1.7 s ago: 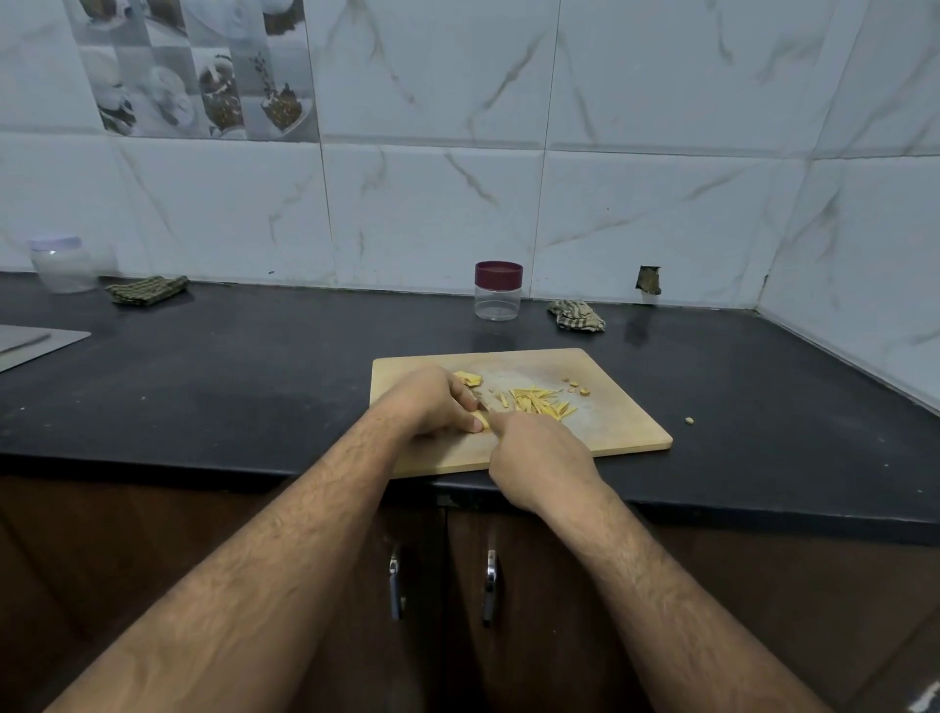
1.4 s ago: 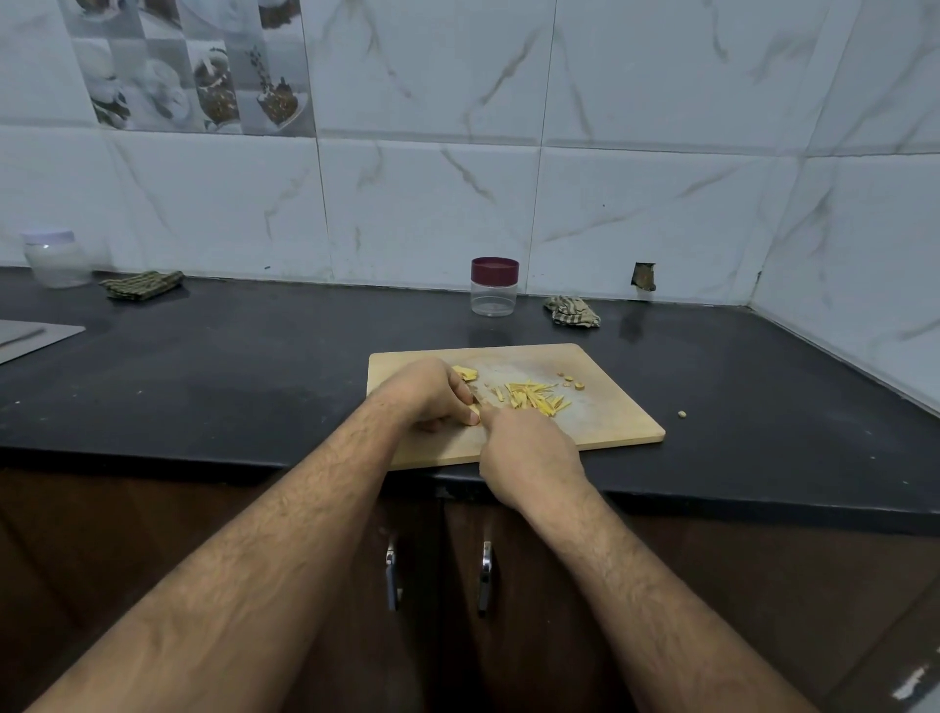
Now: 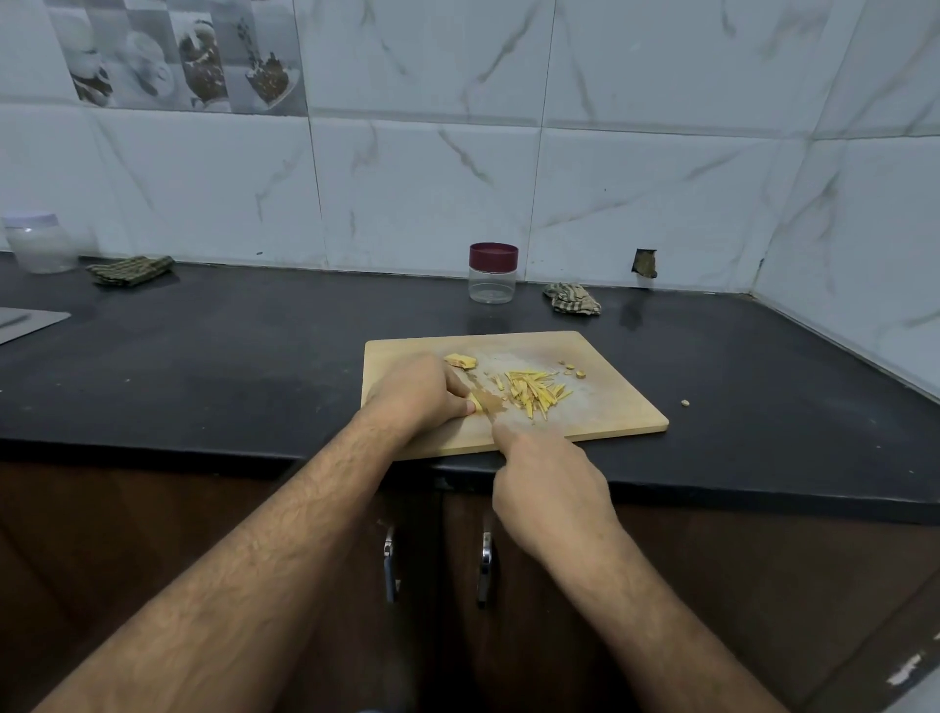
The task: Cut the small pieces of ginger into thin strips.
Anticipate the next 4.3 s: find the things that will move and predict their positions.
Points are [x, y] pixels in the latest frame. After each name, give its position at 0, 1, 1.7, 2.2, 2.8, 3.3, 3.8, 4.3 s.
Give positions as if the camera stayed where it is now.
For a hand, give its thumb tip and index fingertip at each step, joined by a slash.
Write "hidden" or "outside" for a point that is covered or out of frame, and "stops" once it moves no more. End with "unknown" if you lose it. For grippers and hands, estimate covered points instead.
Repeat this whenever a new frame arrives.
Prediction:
small knife with yellow handle: [489, 413] [482, 411] [479, 391] [481, 396] [475, 396] [490, 404] [475, 396] [473, 392]
left hand: [472, 400]/[471, 392] [472, 401]/[473, 396] [470, 404]/[475, 404] [472, 403]/[467, 389] [471, 401]/[472, 400] [470, 401]/[468, 392] [462, 393]/[445, 399] [464, 394]/[446, 397]
right hand: [514, 460]/[492, 434] [511, 462]/[480, 428] [506, 431]/[482, 388] [505, 433]/[483, 386] [496, 440]/[468, 394] [518, 448]/[493, 408] [502, 438]/[474, 400] [498, 438]/[473, 398]

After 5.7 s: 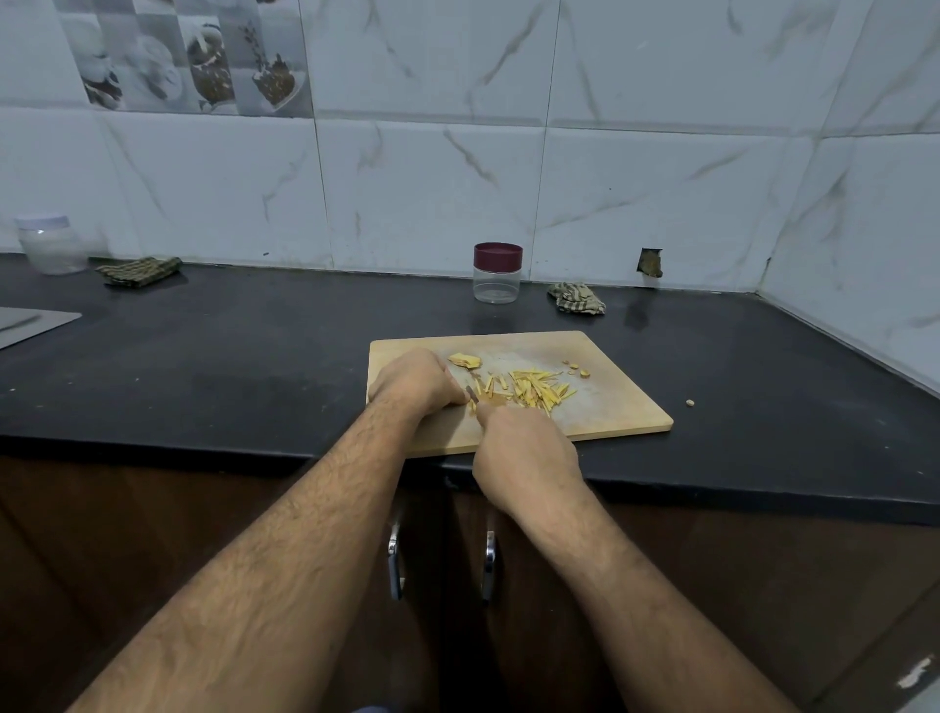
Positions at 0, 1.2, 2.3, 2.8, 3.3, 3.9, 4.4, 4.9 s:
small knife with yellow handle: [474, 398] [472, 394] [514, 415] [509, 406] [479, 389] [519, 390] [516, 375] [499, 361]
pile of thin ginger strips: [529, 388] [529, 388] [529, 387] [534, 386] [539, 380] [530, 385] [538, 382] [549, 378]
left hand: [469, 390]/[451, 394] [468, 394]/[449, 403] [426, 374]/[428, 392] [424, 364]/[422, 386] [431, 361]/[425, 390] [435, 360]/[428, 386] [433, 352]/[441, 354] [455, 356]/[479, 355]
right hand: [503, 444]/[476, 410] [498, 430]/[471, 396] [538, 436]/[511, 432] [532, 433]/[507, 380] [498, 412]/[482, 391] [538, 416]/[519, 372] [536, 403]/[519, 383] [504, 386]/[501, 375]

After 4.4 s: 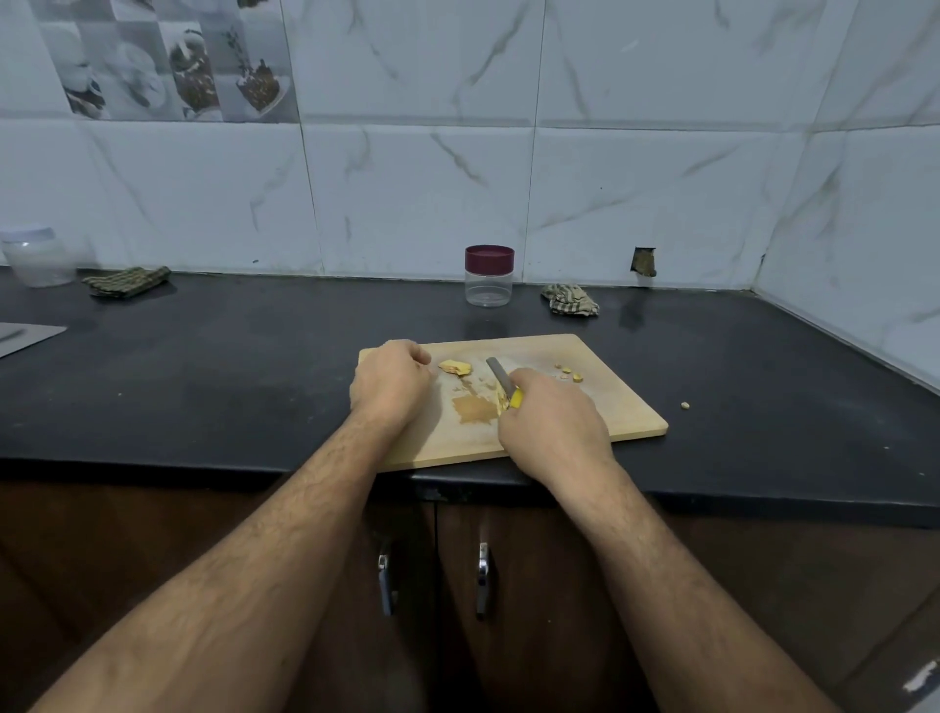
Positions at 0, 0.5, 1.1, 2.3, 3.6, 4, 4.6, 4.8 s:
small knife with yellow handle: [505, 382] [488, 367] [490, 365] [503, 409] [489, 402] [483, 395] [496, 418] [494, 403]
small ginger slice: [455, 366] [460, 365] [452, 354] [455, 397] [477, 403] stops
left hand: [422, 360]/[431, 361] [445, 362]/[470, 360] [449, 358]/[454, 358] [443, 379]/[450, 374] [479, 407]/[476, 388] [479, 406]/[477, 387] [479, 410]/[474, 391] [479, 409]/[475, 401]
right hand: [526, 411]/[509, 390] [494, 394]/[492, 381] [496, 389]/[495, 377] [533, 441]/[523, 442] [505, 426]/[490, 389] [506, 420]/[481, 387] [524, 454]/[499, 404] [523, 439]/[501, 389]

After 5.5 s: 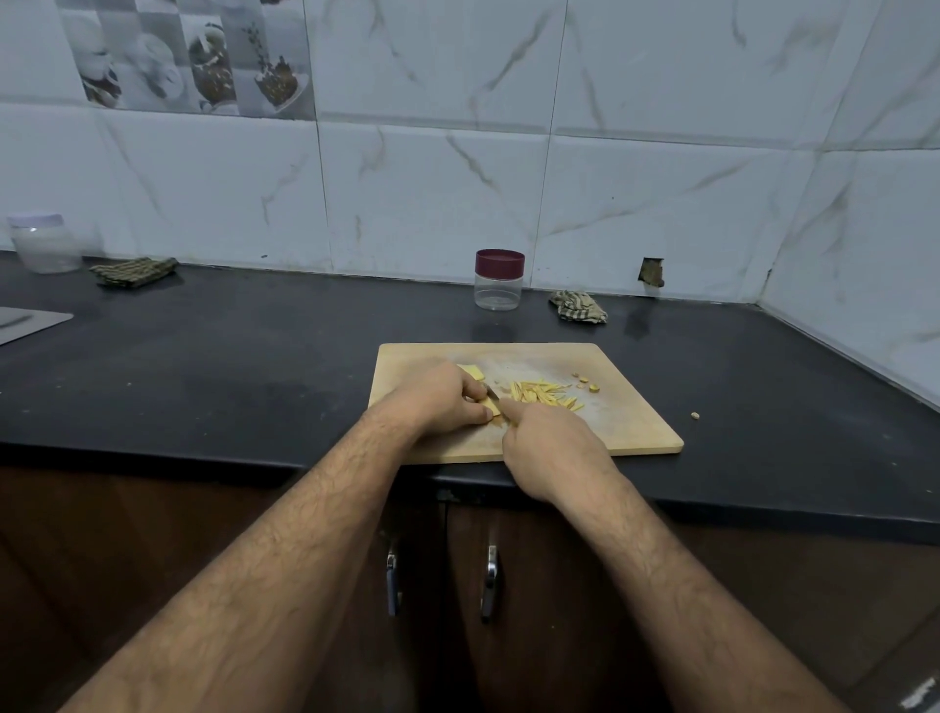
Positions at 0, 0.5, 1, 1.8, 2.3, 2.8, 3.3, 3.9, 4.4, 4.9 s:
small knife with yellow handle: [495, 397] [513, 415] [494, 398] [497, 408] [506, 408] [495, 398] [491, 398] [506, 411] [491, 399] [499, 415]
left hand: [489, 412]/[483, 410] [491, 409]/[489, 392] [490, 408]/[487, 402] [490, 410]/[478, 415] [490, 410]/[481, 406] [490, 405]/[478, 420] [490, 405]/[483, 418] [490, 404]/[482, 413] stops
right hand: [518, 427]/[496, 390] [545, 452]/[520, 400] [520, 432]/[496, 392] [521, 449]/[497, 401] [534, 440]/[512, 394] [517, 430]/[493, 400] [514, 438]/[490, 402] [532, 445]/[512, 396] [515, 439]/[494, 411] [526, 467]/[503, 415]

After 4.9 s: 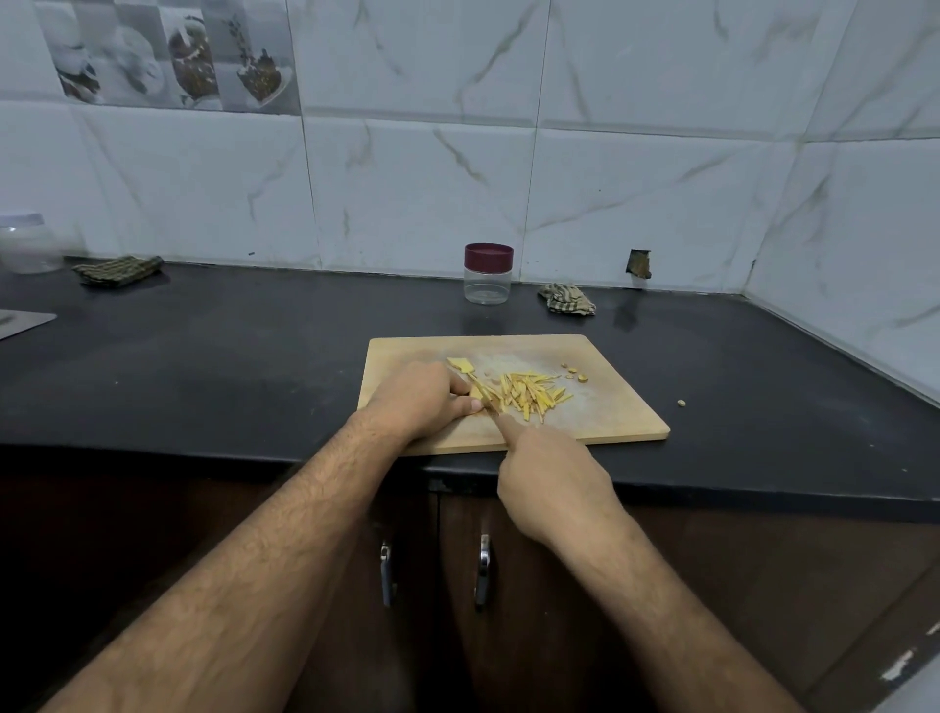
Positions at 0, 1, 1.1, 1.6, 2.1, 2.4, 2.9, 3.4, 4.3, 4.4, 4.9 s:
small knife with yellow handle: [489, 406] [477, 392] [477, 391] [486, 404] [484, 391] [475, 390] [484, 407] [483, 393] [484, 408] [489, 408] [475, 387]
left hand: [480, 397]/[468, 405] [474, 401]/[457, 417] [475, 401]/[459, 415] [476, 403]/[473, 389] [478, 405]/[471, 389] [479, 406]/[472, 389] [477, 404]/[476, 392] [470, 403]/[473, 395] [468, 403]/[472, 388] [470, 403]/[471, 386] [469, 404]/[466, 398]
right hand: [516, 456]/[492, 405] [496, 436]/[479, 394] [497, 435]/[480, 390] [508, 455]/[485, 400] [508, 434]/[488, 390] [497, 435]/[479, 392] [513, 456]/[488, 406] [505, 432]/[486, 386] [512, 454]/[488, 399] [514, 448]/[490, 397] [501, 424]/[481, 386]

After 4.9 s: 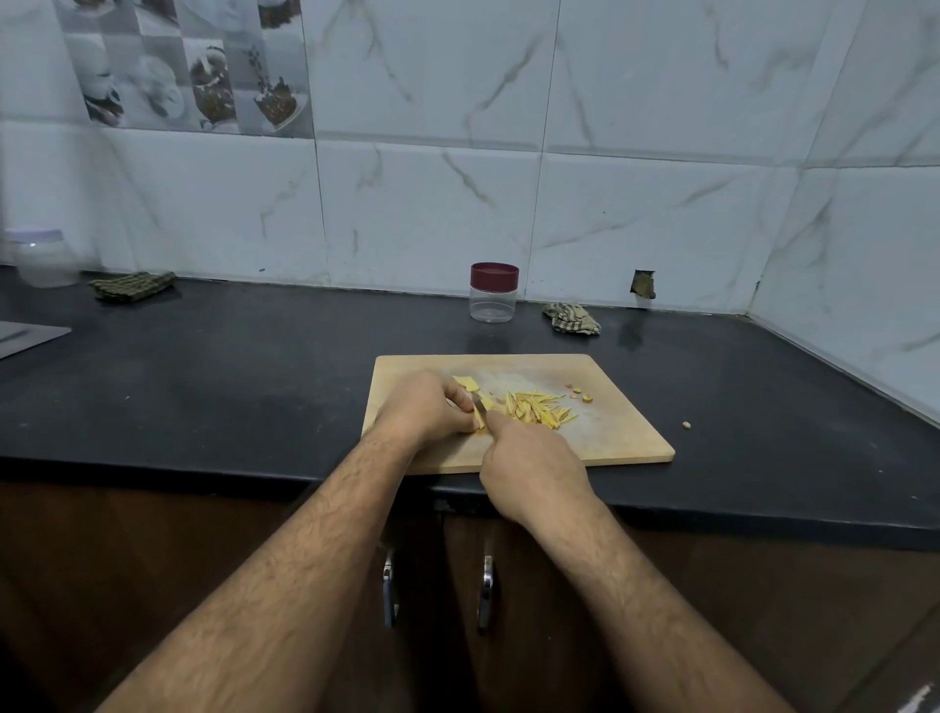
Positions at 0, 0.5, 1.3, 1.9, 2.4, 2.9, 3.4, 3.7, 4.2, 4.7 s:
small knife with yellow handle: [480, 407] [480, 407] [481, 408] [493, 431] [496, 423] stops
right hand: [505, 444]/[486, 406] [504, 444]/[486, 412] [499, 439]/[483, 407] [517, 478]/[493, 425] [523, 460]/[503, 417] [525, 454]/[503, 409] [526, 448]/[504, 415] stops

